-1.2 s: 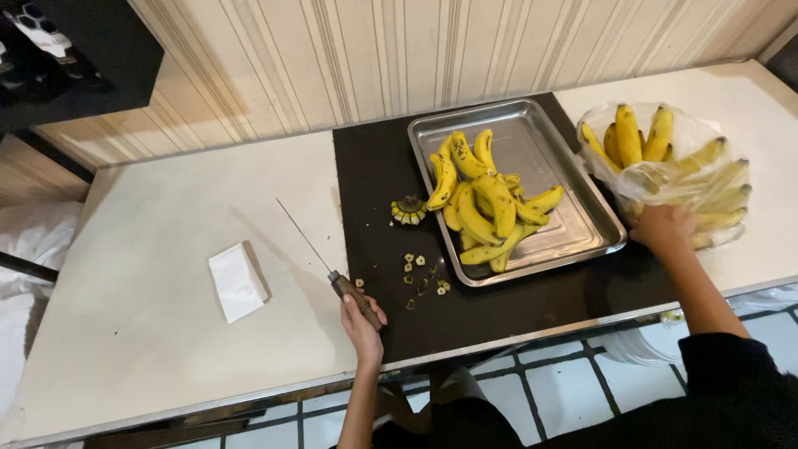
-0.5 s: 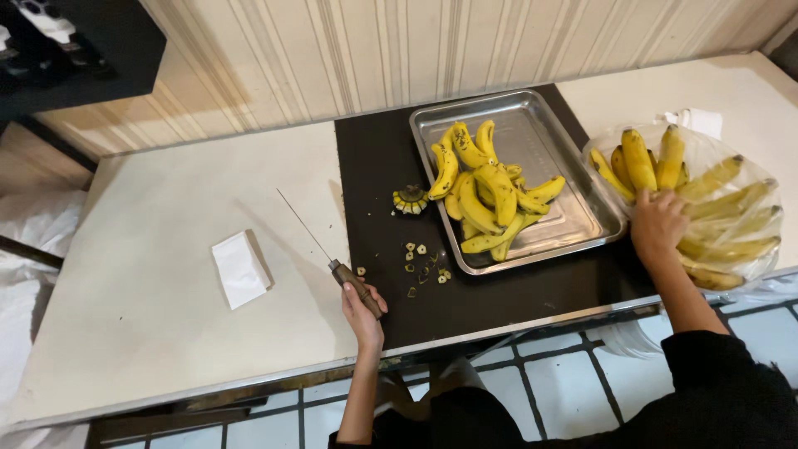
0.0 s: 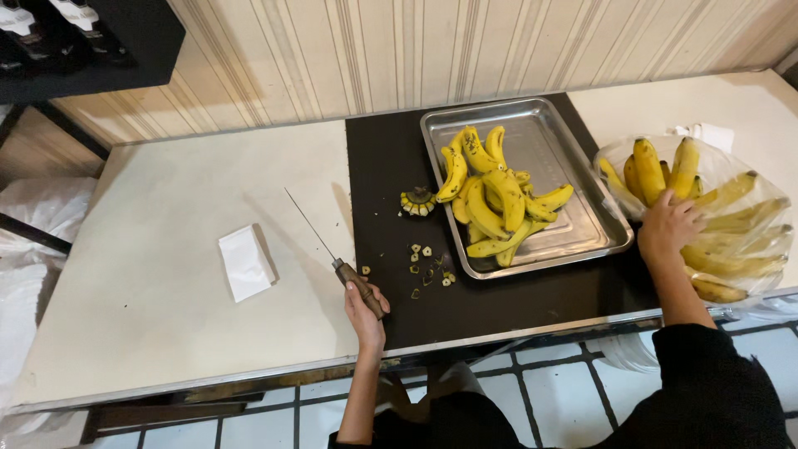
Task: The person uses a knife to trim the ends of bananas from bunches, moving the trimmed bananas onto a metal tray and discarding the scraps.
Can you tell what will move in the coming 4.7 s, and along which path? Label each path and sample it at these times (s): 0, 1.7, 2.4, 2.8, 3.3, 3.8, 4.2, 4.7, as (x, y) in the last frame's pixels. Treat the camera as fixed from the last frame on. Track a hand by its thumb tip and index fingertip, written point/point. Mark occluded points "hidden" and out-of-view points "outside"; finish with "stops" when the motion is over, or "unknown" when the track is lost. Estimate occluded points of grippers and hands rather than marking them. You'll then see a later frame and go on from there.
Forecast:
wooden-handled knife: (335, 259) (332, 262) (277, 305) (285, 321) (298, 318) (472, 216) (417, 243) (405, 205)
plastic bag of bananas: (693, 218) hidden (320, 157) (329, 230) (367, 231) (369, 228) (364, 231) (357, 229)
left hand: (350, 290)/(368, 288) (345, 292)/(364, 288) (301, 328)/(321, 319) (318, 342)/(334, 331) (350, 353)/(364, 337) (420, 294)/(428, 299) (396, 319)/(382, 302) (342, 311)/(327, 295)

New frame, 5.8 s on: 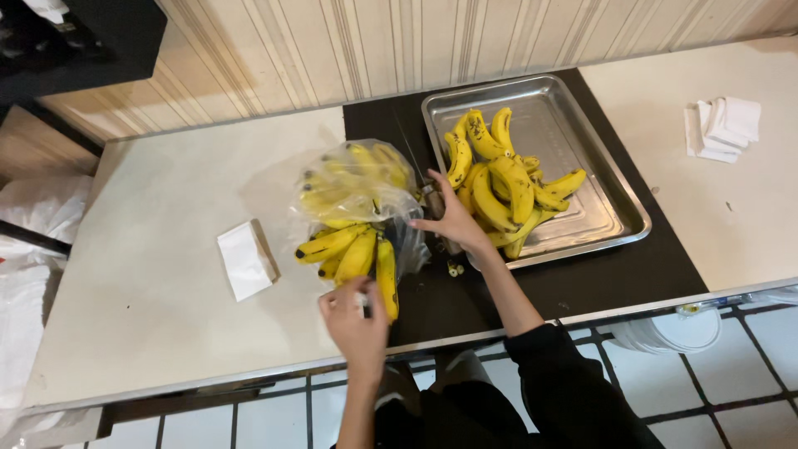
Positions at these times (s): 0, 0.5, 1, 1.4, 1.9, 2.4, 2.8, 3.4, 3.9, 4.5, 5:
wooden-handled knife: (420, 181) (454, 222) (451, 249) (438, 263) (427, 279) (428, 267) (424, 254) (421, 257) (419, 263) (438, 232) (452, 216)
banana with a dark streak: (387, 277) (388, 265) (396, 292) (418, 292) (418, 280) (412, 276) (413, 273) (410, 276) (409, 282) (409, 292) (369, 253)
left hand: (356, 291)/(354, 285) (402, 278)/(384, 253) (405, 312)/(389, 274) (423, 304)/(417, 268) (429, 293)/(426, 277) (428, 290)/(425, 273) (424, 289)/(423, 276) (414, 297)/(419, 275) (416, 291)/(415, 268) (412, 283)/(390, 255) (342, 261)/(343, 241)
right hand: (410, 227)/(431, 176) (446, 255)/(445, 235) (440, 288)/(438, 283) (453, 297)/(440, 274) (445, 311)/(445, 267) (441, 302)/(445, 261) (438, 291)/(440, 263) (434, 291)/(438, 271) (432, 300)/(430, 265) (457, 269)/(443, 247) (446, 277)/(456, 270)

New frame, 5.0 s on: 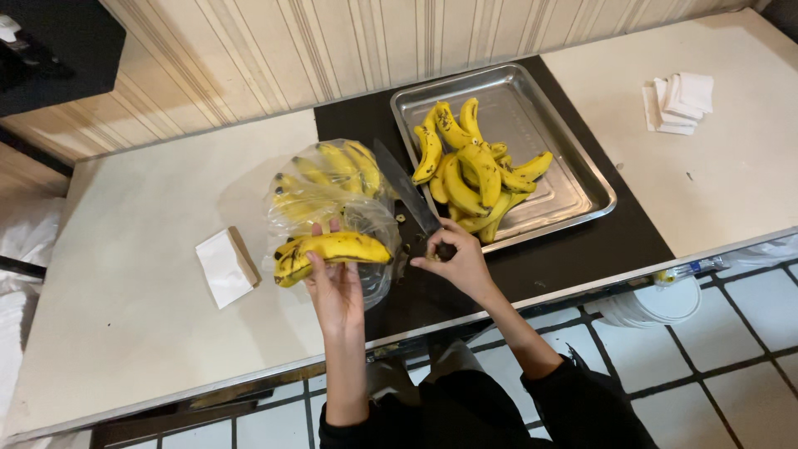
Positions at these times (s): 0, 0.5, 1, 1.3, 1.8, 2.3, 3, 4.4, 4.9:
wooden-handled knife: (418, 207) (414, 209) (400, 235) (398, 229) (402, 219) (410, 208) (364, 256) (361, 241) (360, 240)
plastic bag of bananas: (333, 215) (333, 215) (333, 215) (333, 215) (333, 215) (333, 215) (329, 218) (323, 221) (319, 226)
banana with a dark streak: (334, 247) (336, 250) (350, 255) (352, 260) (347, 262) (465, 118) (492, 121) stops
left hand: (311, 258)/(311, 240) (322, 258)/(305, 257) (344, 260)/(329, 267) (346, 266)/(333, 272) (337, 269)/(323, 270) (485, 129)/(452, 106) (332, 266)/(323, 259) (334, 269)/(329, 244) (333, 268)/(325, 242)
right hand: (417, 267)/(426, 259) (417, 262)/(408, 230) (409, 264)/(403, 228) (410, 262)/(402, 235) (409, 255)/(413, 229) (407, 267)/(410, 257) (383, 281)/(368, 267) (361, 262)/(375, 257) (361, 246)/(368, 264)

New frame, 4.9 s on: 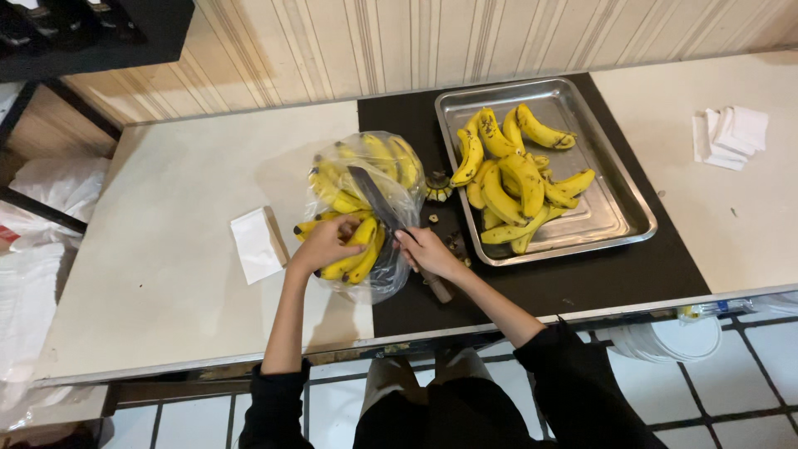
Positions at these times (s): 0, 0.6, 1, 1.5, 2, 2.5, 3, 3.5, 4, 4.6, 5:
wooden-handled knife: (398, 232) (456, 241) (454, 244) (451, 243) (444, 236) (455, 253) (465, 267) (409, 243) (388, 229) (378, 223) (385, 230)
plastic bag of bananas: (363, 212) (372, 201) (372, 201) (372, 201) (372, 201) (372, 201) (372, 201) (365, 203) (356, 195) stops
yellow banana: (367, 257) (366, 232) (388, 249) (392, 256) (391, 258) (470, 192) (494, 144) stops
left hand: (369, 255)/(363, 229) (351, 242)/(331, 228) (392, 260)/(362, 263) (398, 270)/(367, 277) (395, 273)/(366, 279) (487, 197)/(463, 178) (514, 167)/(504, 145) (390, 256)/(369, 235) (369, 246)/(354, 223) (361, 243)/(348, 223) (355, 242)/(343, 223)
right hand: (398, 238)/(402, 257) (459, 258)/(434, 239) (461, 263)/(444, 236) (456, 267)/(442, 243) (444, 261)/(444, 237) (441, 270)/(443, 247) (443, 274)/(461, 249) (413, 271)/(416, 273) (401, 252)/(414, 253) (389, 246)/(403, 243) (396, 253)/(409, 248)

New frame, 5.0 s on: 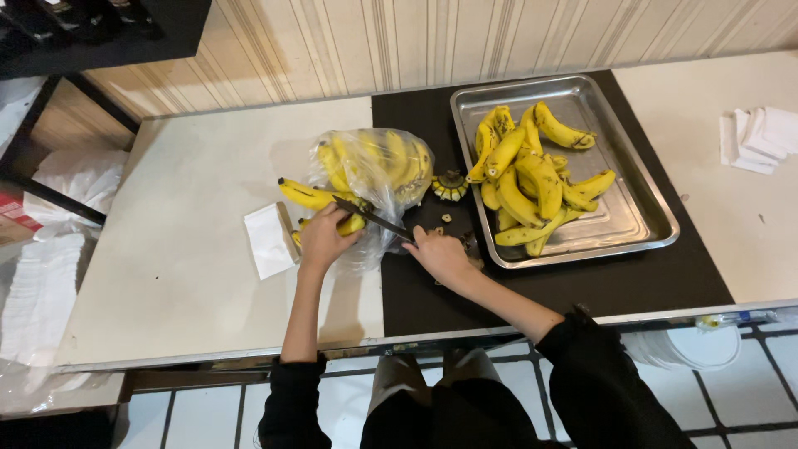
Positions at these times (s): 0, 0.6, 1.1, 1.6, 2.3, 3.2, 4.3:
wooden-handled knife: (397, 229) (393, 223) (420, 218) (437, 241) (431, 250) (434, 249) (473, 238)
brown-spotted banana: (349, 226) (350, 231) (334, 252) (396, 256) (402, 265) (400, 261) (415, 233)
left hand: (367, 242)/(355, 222) (371, 246)/(358, 225) (288, 264)/(308, 242) (363, 245)/(361, 239) (373, 246)/(366, 230) (369, 244)/(366, 226) (418, 210)/(403, 201)
right hand: (407, 253)/(421, 248) (407, 249)/(420, 239) (432, 247)/(426, 214) (450, 258)/(427, 242) (447, 276)/(434, 253) (447, 276)/(432, 252) (481, 263)/(467, 250)

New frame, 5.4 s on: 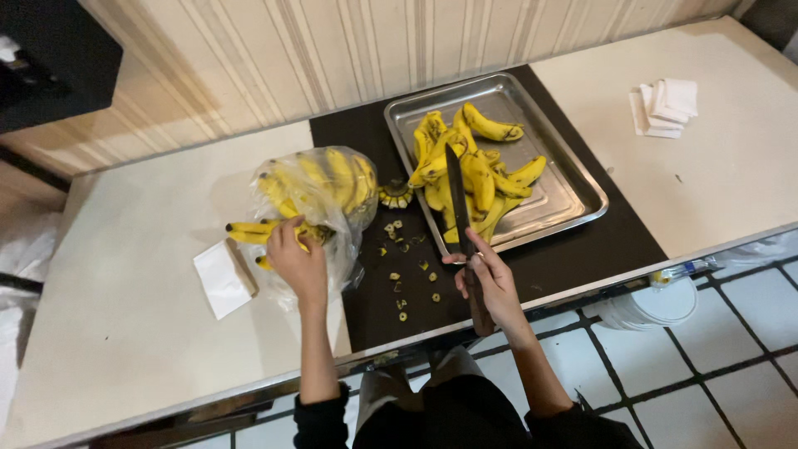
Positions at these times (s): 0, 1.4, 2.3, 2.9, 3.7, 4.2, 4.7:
wooden-handled knife: (465, 239) (351, 247) (384, 250) (387, 254) (400, 242) (452, 234) (526, 220)
brown-spotted banana: hidden (301, 262) (308, 270) (347, 266) (347, 278) (400, 239) (504, 143)
left hand: (308, 245)/(307, 226) (341, 260)/(324, 249) (266, 256)/(282, 258) (310, 265)/(316, 276) (314, 272)/(313, 281) (409, 236)/(383, 222) (521, 162)/(508, 157)
right hand: (477, 267)/(470, 237) (363, 280)/(375, 277) (386, 275)/(376, 264) (401, 273)/(388, 257) (412, 264)/(406, 239) (463, 255)/(491, 219) (536, 248)/(575, 217)

